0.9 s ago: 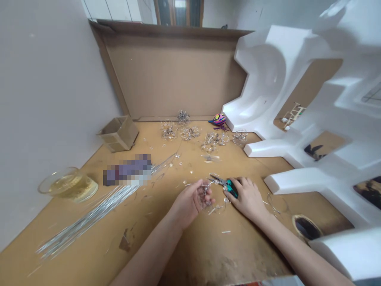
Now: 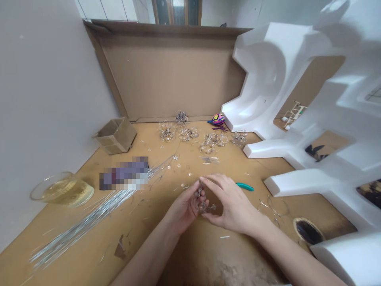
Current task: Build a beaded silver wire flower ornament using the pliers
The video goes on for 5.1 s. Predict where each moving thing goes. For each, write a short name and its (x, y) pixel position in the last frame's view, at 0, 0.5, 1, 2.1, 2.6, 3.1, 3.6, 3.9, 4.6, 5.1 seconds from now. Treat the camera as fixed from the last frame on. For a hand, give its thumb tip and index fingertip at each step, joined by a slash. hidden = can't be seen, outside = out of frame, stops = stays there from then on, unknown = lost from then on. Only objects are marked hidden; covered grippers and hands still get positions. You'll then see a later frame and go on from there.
beaded silver wire ring: (204, 201) (205, 198) (207, 199) (210, 200) (211, 200) (210, 195) (208, 192) (208, 193) (201, 206) (208, 211)
left hand: (200, 183)/(204, 187) (202, 185)/(206, 189) (203, 185)/(205, 188) (220, 220)/(213, 183) (214, 211)/(214, 190) (219, 208)/(205, 180) (221, 206)/(205, 181) (220, 204)/(205, 182) (203, 230)/(193, 188) (187, 197)/(178, 178)
right hand: (208, 210)/(201, 178) (207, 211)/(204, 178) (210, 211)/(209, 173) (214, 199)/(208, 191) (212, 209)/(209, 185) (216, 217)/(213, 173) (206, 218)/(212, 175) (206, 217)/(210, 177) (205, 227)/(201, 194) (215, 161)/(217, 157)

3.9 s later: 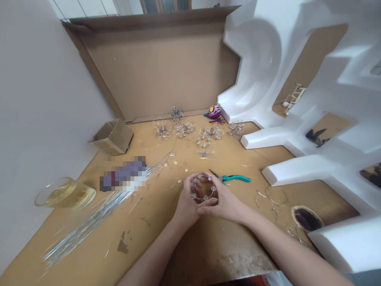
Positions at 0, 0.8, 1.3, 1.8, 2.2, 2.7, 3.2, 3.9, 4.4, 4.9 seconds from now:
beaded silver wire ring: (203, 188) (197, 201) (205, 207) stops
short silver wire piece: hidden hidden hidden hidden hidden hidden (205, 153) (208, 162) (211, 173) (218, 178)
left hand: (214, 199)/(199, 177) (200, 224)/(189, 184) (180, 194)/(172, 176) (181, 194)/(178, 182) (168, 125)/(138, 82) (191, 151)/(193, 151) (202, 162)/(204, 165) (210, 164)/(207, 167) (210, 173)/(208, 175) (219, 183)/(212, 183)
right hand: (200, 212)/(204, 172) (200, 221)/(196, 189) (211, 156)/(213, 152) (211, 155)/(212, 150) (220, 137)/(215, 139) (215, 143)/(212, 146) (213, 158)/(211, 161) (214, 166)/(212, 166) (218, 181)/(216, 177) (224, 186)/(222, 181)

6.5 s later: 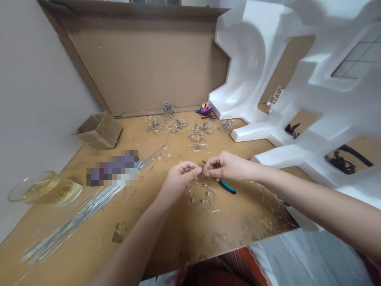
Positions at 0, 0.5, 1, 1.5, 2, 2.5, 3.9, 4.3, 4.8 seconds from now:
teal-handled needle-nose pliers: (221, 182) (221, 182) (216, 173) (231, 167) (232, 164) (236, 165) (254, 152) (237, 169) (237, 169)
short silver wire piece: (202, 171) (201, 176) (195, 172) (192, 175) (199, 177) (204, 177) (200, 167) (204, 172) (203, 178)
left hand: (203, 171)/(199, 174) (201, 172)/(198, 174) (196, 171)/(192, 174) (193, 174)/(186, 180) (199, 174)/(186, 179) (202, 175)/(191, 180) (203, 166)/(198, 172) (206, 167)/(199, 175) (207, 171)/(198, 179)
right hand: (206, 176)/(206, 179) (202, 180)/(205, 183) (225, 190)/(218, 167) (237, 168)/(232, 160) (241, 158)/(232, 153) (244, 161)/(236, 153) (268, 155)/(257, 146) (257, 161)/(243, 157) (256, 158)/(242, 155)

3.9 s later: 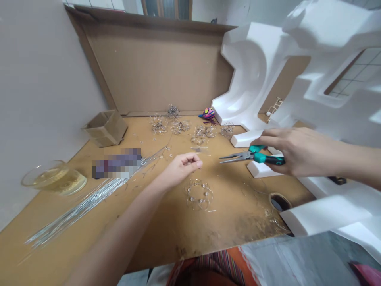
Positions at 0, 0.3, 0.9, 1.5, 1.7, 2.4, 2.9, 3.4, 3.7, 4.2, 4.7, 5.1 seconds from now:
teal-handled needle-nose pliers: (251, 155) (236, 168) (235, 168) (237, 169) (237, 170) (232, 173) (221, 173) (228, 167) stops
short silver wire piece: (202, 164) (204, 169) (204, 174) (206, 177) (205, 175) (195, 167) (197, 172) (198, 175) (204, 172) (199, 180) stops
left hand: (204, 164)/(199, 170) (207, 165)/(200, 172) (208, 168)/(199, 175) (210, 171)/(197, 177) (209, 170)/(200, 178) (197, 164)/(192, 171) (199, 173)/(195, 178) (197, 177)/(195, 183) (198, 178)/(194, 175) (196, 185)/(196, 186) stops
right hand: (264, 159)/(254, 149) (254, 162)/(241, 158) (252, 159)/(240, 156) (255, 160)/(243, 157) (257, 165)/(244, 163) (235, 180)/(235, 172) (219, 170)/(218, 163) (200, 174)/(198, 176) (208, 170)/(206, 172) (202, 180)/(201, 183) (202, 182)/(201, 184) (203, 183)/(201, 187)

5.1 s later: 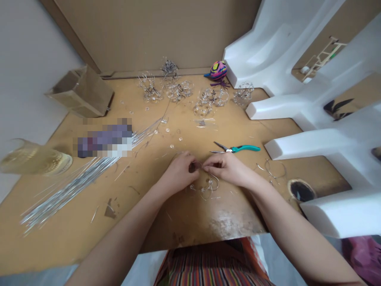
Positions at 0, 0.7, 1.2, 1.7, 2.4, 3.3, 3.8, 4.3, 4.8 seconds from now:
beaded silver wire ring: (204, 182) (206, 179) (199, 168) (200, 171) (198, 178) (203, 174) (201, 174) (203, 176) (207, 180)
short silver wire piece: (201, 166) (206, 158) hidden hidden hidden hidden hidden hidden hidden
left hand: (196, 171)/(196, 171) (204, 164)/(208, 158) (193, 152)/(194, 154) (193, 154)/(194, 154) (195, 155)/(196, 158) (196, 155)/(196, 158) (192, 154)/(194, 156) (199, 159)/(201, 161) (203, 164)/(206, 167)
right hand: (206, 168)/(203, 172) (206, 160)/(205, 164) (208, 163)/(206, 161) (208, 162)/(205, 161) (207, 167)/(205, 163) (209, 161)/(206, 160) (212, 162)/(209, 163) (212, 164)/(212, 168) (213, 166)/(204, 167)

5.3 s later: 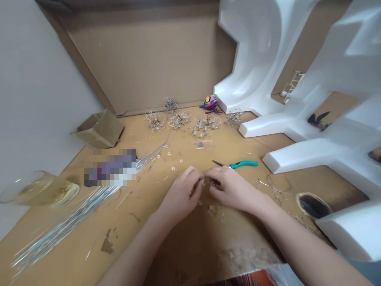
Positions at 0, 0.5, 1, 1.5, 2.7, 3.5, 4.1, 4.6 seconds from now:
teal-handled needle-nose pliers: (233, 166) (233, 166) (233, 166) (233, 166) (233, 166) (231, 176) (252, 185) (249, 198)
beaded silver wire ring: (210, 199) (210, 200) (208, 198) (205, 198) (199, 205) (200, 215) (198, 216) (200, 225)
left hand: (202, 181)/(205, 186) (202, 185)/(207, 191) (200, 182)/(202, 188) (201, 180)/(201, 184) (196, 175)/(198, 180) (202, 183)/(201, 188) (200, 182)/(200, 187) (204, 188)/(203, 193)
right hand: (217, 187)/(207, 187) (218, 187)/(206, 187) (210, 189)/(205, 190) (207, 188)/(206, 188) (202, 189)/(204, 178) (239, 189)/(231, 166) (279, 195)/(262, 190) (278, 204)/(262, 203)

